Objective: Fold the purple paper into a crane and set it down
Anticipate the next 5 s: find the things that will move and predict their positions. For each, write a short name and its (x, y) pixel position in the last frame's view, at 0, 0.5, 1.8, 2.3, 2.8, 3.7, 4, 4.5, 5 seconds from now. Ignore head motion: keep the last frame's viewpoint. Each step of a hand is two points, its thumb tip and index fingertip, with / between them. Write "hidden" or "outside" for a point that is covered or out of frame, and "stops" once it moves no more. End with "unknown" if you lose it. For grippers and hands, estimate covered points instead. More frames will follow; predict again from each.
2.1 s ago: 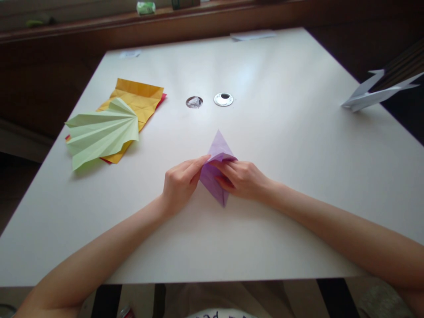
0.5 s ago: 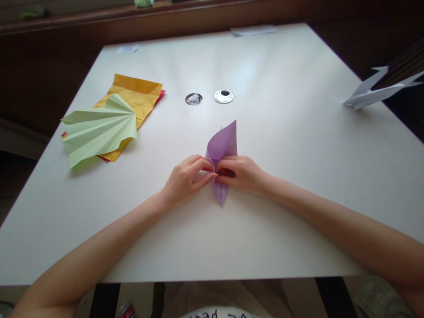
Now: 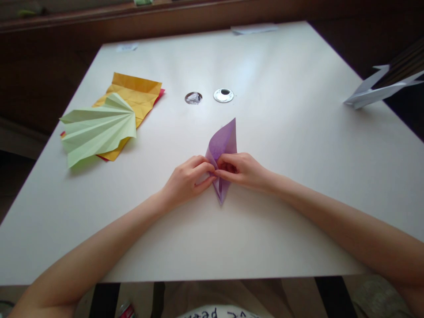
left hand: (213, 177)/(214, 175) (215, 186)/(215, 188) (207, 198)/(219, 190) (209, 202)/(217, 193) (208, 201)/(217, 193) (205, 193)/(214, 183) stops
right hand: (215, 172)/(224, 174) (219, 175)/(229, 177) (220, 169)/(230, 172) (220, 169)/(227, 171) (219, 168)/(225, 171) (215, 168)/(217, 169) (216, 167)/(212, 166) (217, 167)/(217, 165) (217, 167)/(226, 169)

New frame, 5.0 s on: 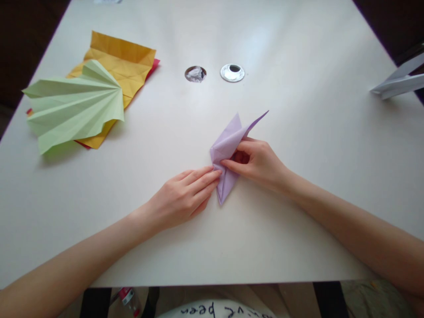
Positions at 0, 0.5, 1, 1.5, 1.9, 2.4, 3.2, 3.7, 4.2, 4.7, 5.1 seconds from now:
left hand: (208, 194)/(220, 183) (206, 193)/(221, 181) (208, 196)/(224, 184) (206, 189)/(217, 178) (207, 191)/(217, 180) (207, 190)/(220, 179) (209, 201)/(224, 197) (211, 204)/(222, 203) (210, 207)/(224, 204) (209, 204)/(220, 203) (211, 205)/(222, 200)

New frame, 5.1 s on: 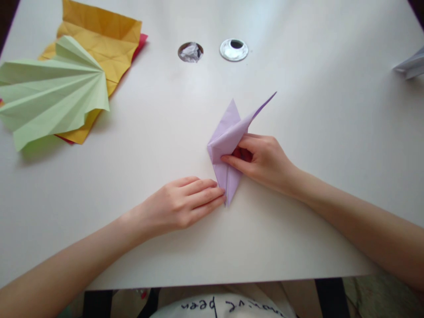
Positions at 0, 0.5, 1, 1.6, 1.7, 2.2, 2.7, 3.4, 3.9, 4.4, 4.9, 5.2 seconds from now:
purple origami paper: (227, 150) (227, 150) (226, 150) (227, 150) (227, 150) (227, 151) (227, 151) (228, 151) (227, 160) (227, 163) stops
left hand: (211, 205)/(223, 198) (209, 206)/(223, 201) (209, 204)/(223, 200) (205, 192)/(221, 182) (204, 187)/(219, 175) (205, 192)/(220, 180) (204, 208)/(224, 195) (200, 223)/(225, 205) (210, 207)/(221, 181) (208, 201)/(220, 185) (210, 202)/(222, 183) (209, 201)/(220, 181)

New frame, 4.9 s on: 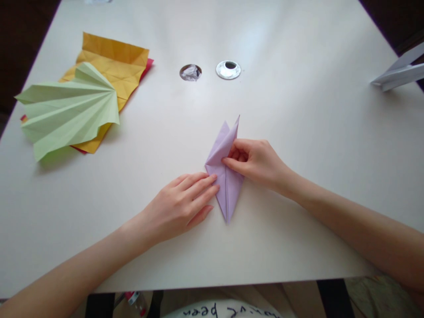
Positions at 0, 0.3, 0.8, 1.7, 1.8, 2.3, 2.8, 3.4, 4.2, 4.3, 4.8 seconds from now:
purple origami paper: (225, 170) (225, 169) (224, 169) (225, 170) (225, 169) (225, 174) (226, 191) (227, 194) (227, 194) (228, 196) (227, 204)
left hand: (209, 205)/(220, 187) (208, 204)/(218, 185) (208, 207)/(216, 176) (213, 204)/(216, 174) (214, 204)/(218, 172) (216, 209)/(221, 181) (220, 218)/(226, 188) (222, 225)/(228, 195) (220, 225)/(228, 195) (221, 229)/(230, 197) (219, 224)/(229, 192)
right hand: (227, 160)/(232, 164) (226, 160)/(231, 164) (226, 159)/(230, 162) (226, 158)/(232, 162) (227, 158)/(233, 162) (237, 163)/(234, 162) (228, 175)/(234, 180) (224, 162)/(230, 166) (227, 161)/(232, 157) (228, 163)/(234, 158) (240, 194)/(233, 195)

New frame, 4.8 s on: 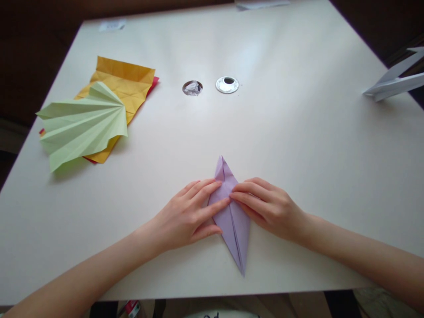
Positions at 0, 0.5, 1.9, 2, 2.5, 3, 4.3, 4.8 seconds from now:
purple origami paper: (229, 212) (231, 225) stops
left hand: (221, 231)/(230, 200) (213, 220)/(224, 206) (222, 174)/(219, 180) (222, 173)/(219, 180) (225, 169)/(220, 174) (222, 186)/(223, 184) (215, 206)/(225, 186) (215, 204)/(224, 186)
right hand: (241, 202)/(233, 203) (241, 214)/(228, 210) (241, 211)/(234, 213) (240, 212)/(234, 212) (243, 211)/(233, 213) (239, 212)/(231, 209) stops

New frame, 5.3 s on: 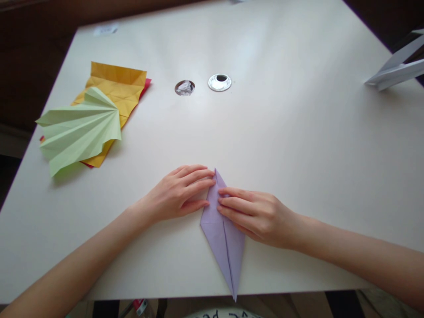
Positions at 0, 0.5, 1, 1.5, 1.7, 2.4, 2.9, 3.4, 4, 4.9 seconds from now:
purple origami paper: (223, 229) (223, 227) (208, 224) (209, 212) (207, 212) (208, 212) (209, 211) stops
left hand: (207, 201)/(215, 183) (205, 198)/(216, 185) (210, 202)/(216, 178) (206, 225)/(209, 200) (205, 227)/(207, 204) (203, 226)/(203, 208) (205, 224)/(208, 203) (193, 211)/(212, 204) (198, 215)/(214, 208) (200, 215)/(212, 207)
right hand: (231, 214)/(221, 212) (232, 213)/(222, 210) (229, 223)/(220, 217) (224, 221)/(215, 211) (225, 222)/(210, 212) (227, 224)/(211, 217) (227, 224)/(211, 217) (229, 186)/(224, 185) (230, 202)/(240, 198) (250, 213)/(259, 210)

